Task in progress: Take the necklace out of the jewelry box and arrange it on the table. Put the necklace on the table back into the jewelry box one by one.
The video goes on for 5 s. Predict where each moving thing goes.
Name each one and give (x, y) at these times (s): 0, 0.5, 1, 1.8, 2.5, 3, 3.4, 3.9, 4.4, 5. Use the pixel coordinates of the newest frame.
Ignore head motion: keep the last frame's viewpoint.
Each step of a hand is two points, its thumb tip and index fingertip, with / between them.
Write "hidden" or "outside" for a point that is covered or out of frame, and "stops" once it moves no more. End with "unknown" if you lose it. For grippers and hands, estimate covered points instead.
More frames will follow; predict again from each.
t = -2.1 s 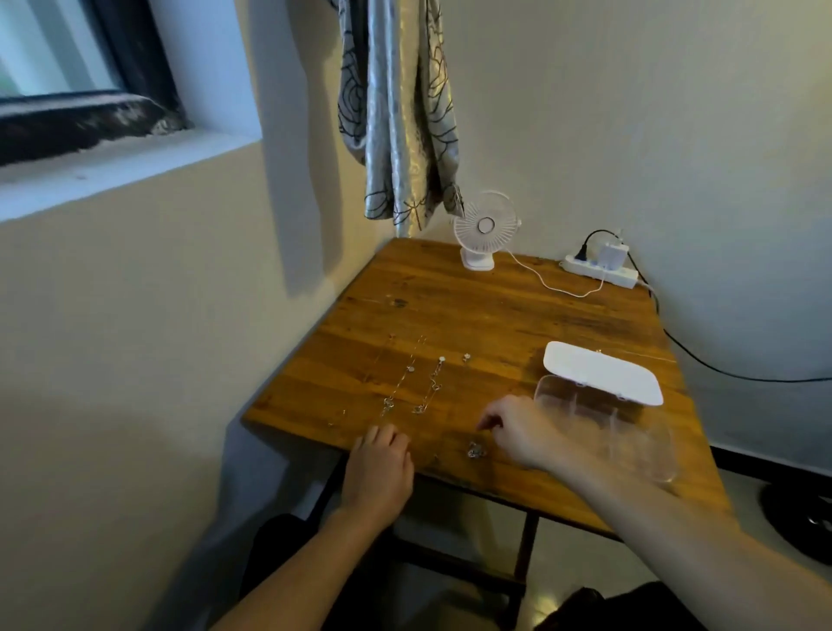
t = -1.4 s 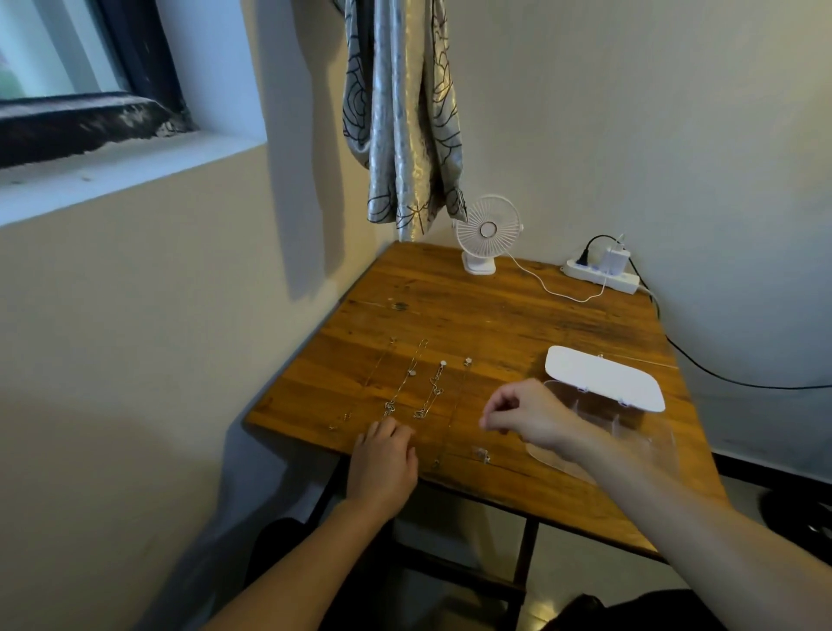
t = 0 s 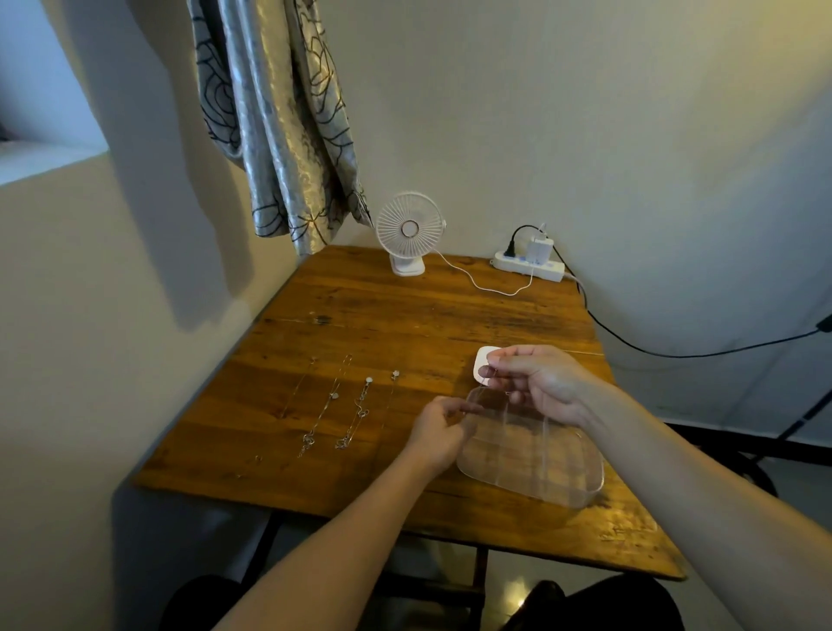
thin necklace with gold bead: (294, 393) (294, 393) (294, 393) (294, 393) (298, 383) (356, 402) (411, 420) (493, 448) (487, 466) (481, 470)
fine silver chain necklace: (476, 397) (447, 390) (410, 420) (405, 430) stops
left hand: (475, 418)/(482, 409) (419, 428)/(423, 412) (404, 460)/(407, 464) (285, 411)/(277, 409) (299, 388)/(293, 399) (381, 331)/(387, 337) (496, 338)/(501, 347) (509, 396)/(508, 401) (496, 424)/(501, 420) (495, 436)/(500, 436)
right hand: (487, 363)/(482, 362) (474, 348)/(470, 350) (414, 383)/(413, 384) (367, 437)/(381, 407) (370, 437)/(383, 412) (483, 410)/(482, 383) (579, 442)/(596, 426) (587, 448)/(597, 429) stops

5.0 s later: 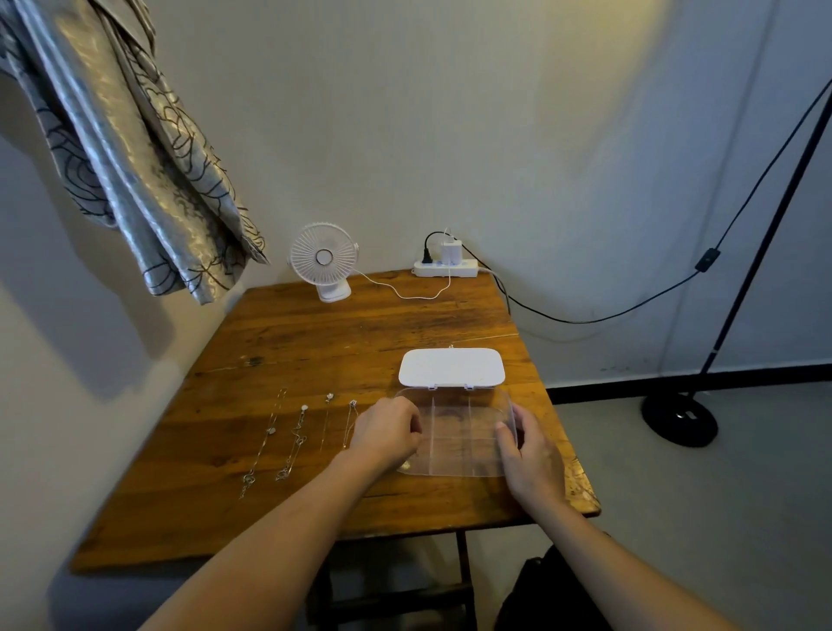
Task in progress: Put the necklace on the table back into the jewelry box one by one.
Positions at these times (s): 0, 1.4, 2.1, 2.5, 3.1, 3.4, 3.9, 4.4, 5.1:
silver necklace with ornate pendant: (264, 445) (265, 454) (394, 386) (457, 433) hidden hidden hidden (466, 451) (466, 451)
fine silver chain necklace: (350, 422) (350, 422) (350, 422) (350, 422) (350, 422) (350, 422) (312, 452) (367, 426) (503, 421)
left hand: (420, 429)/(424, 429) (210, 515)/(209, 508) (290, 484)/(286, 456) (409, 453)/(393, 416) (315, 467)/(306, 440) (245, 499)/(213, 479) (245, 502)/(215, 480) (257, 493)/(232, 466) (412, 444)/(408, 430)
right hand: (499, 420)/(509, 402) (263, 436)/(277, 430) (384, 350)/(380, 356) (439, 395)/(433, 398) (375, 415)/(367, 414) (333, 461)/(328, 438) (336, 448)/(342, 453) (381, 356)/(370, 371) (493, 387)/(488, 395)

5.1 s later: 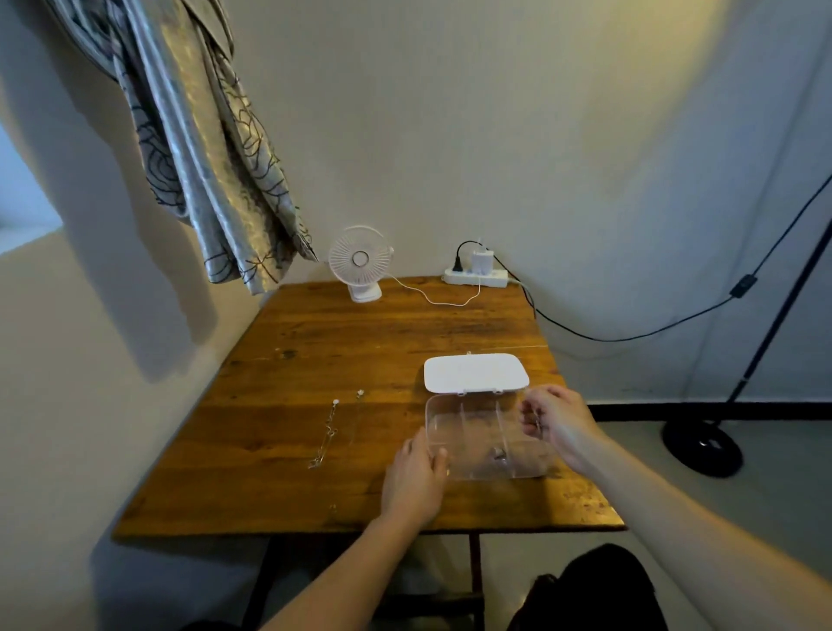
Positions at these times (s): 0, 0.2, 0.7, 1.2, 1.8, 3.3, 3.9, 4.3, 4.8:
thin necklace with small white pendant: (358, 405) (358, 405) (358, 405) (358, 405) (351, 415) (429, 419) (422, 418) (424, 423) (440, 421)
fine silver chain necklace: (538, 427) (539, 438) (527, 446) (514, 455) stops
left hand: (444, 443)/(440, 430) (445, 444)/(435, 425) (386, 441)/(378, 421) (352, 440)/(345, 438) (354, 433)/(347, 441) (417, 395)/(416, 391) (326, 445)/(310, 432) (328, 468)/(299, 445) (329, 469)/(299, 446)
right hand: (527, 394)/(522, 401) (529, 406)/(522, 406) (454, 423)/(446, 419) (391, 509)/(389, 490) (386, 510)/(382, 490) (524, 424)/(536, 402) (416, 409)/(417, 397) (412, 406)/(408, 407) (432, 404)/(428, 408)

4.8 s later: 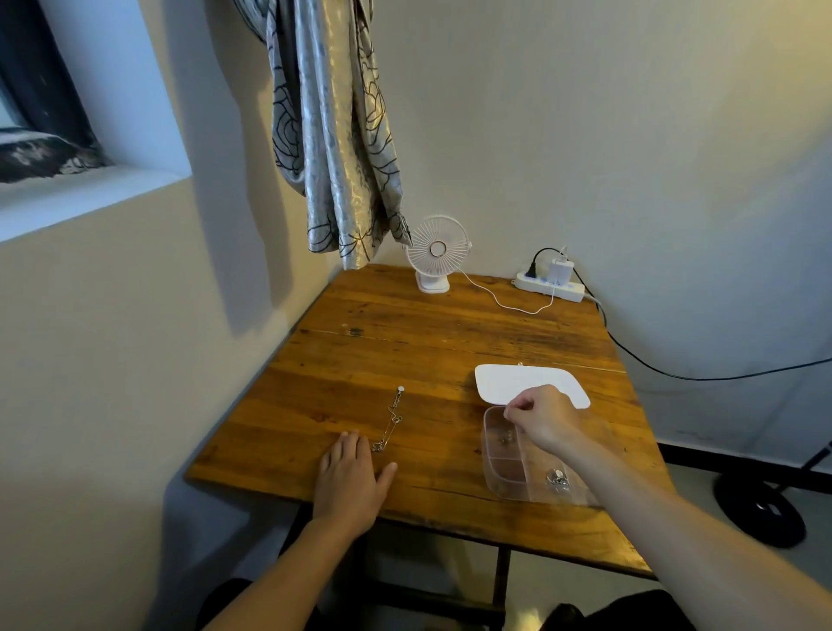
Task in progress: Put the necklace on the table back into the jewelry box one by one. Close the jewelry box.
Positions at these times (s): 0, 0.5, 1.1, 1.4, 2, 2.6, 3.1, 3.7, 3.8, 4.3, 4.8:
clear jewelry box with white lid: (543, 438) (543, 438) (543, 438) (543, 438) (543, 438) (543, 438) (548, 442) (532, 433) (534, 434) (534, 450) (526, 446)
chunky silver link necklace: (393, 419) (391, 414) (400, 411) (464, 391) (674, 476) (638, 478) (635, 492) stops
left hand: (396, 457)/(367, 427) (383, 435)/(379, 434) (388, 439)/(385, 442) (437, 439)/(439, 426) (655, 521)/(650, 526) (655, 529)/(645, 529) (530, 452)/(502, 412) (474, 438)/(467, 417) (478, 437)/(468, 418) (480, 404)/(476, 409) (496, 444)/(462, 411)
right hand: (507, 412)/(503, 415) (400, 379)/(406, 386) (420, 372)/(418, 371) (487, 344)/(485, 342) (664, 408)/(666, 407) (609, 434)/(609, 431) (597, 389)/(591, 396) (585, 376)/(582, 360) (592, 374)/(589, 363) (604, 446)/(583, 432) (559, 455)/(570, 430)

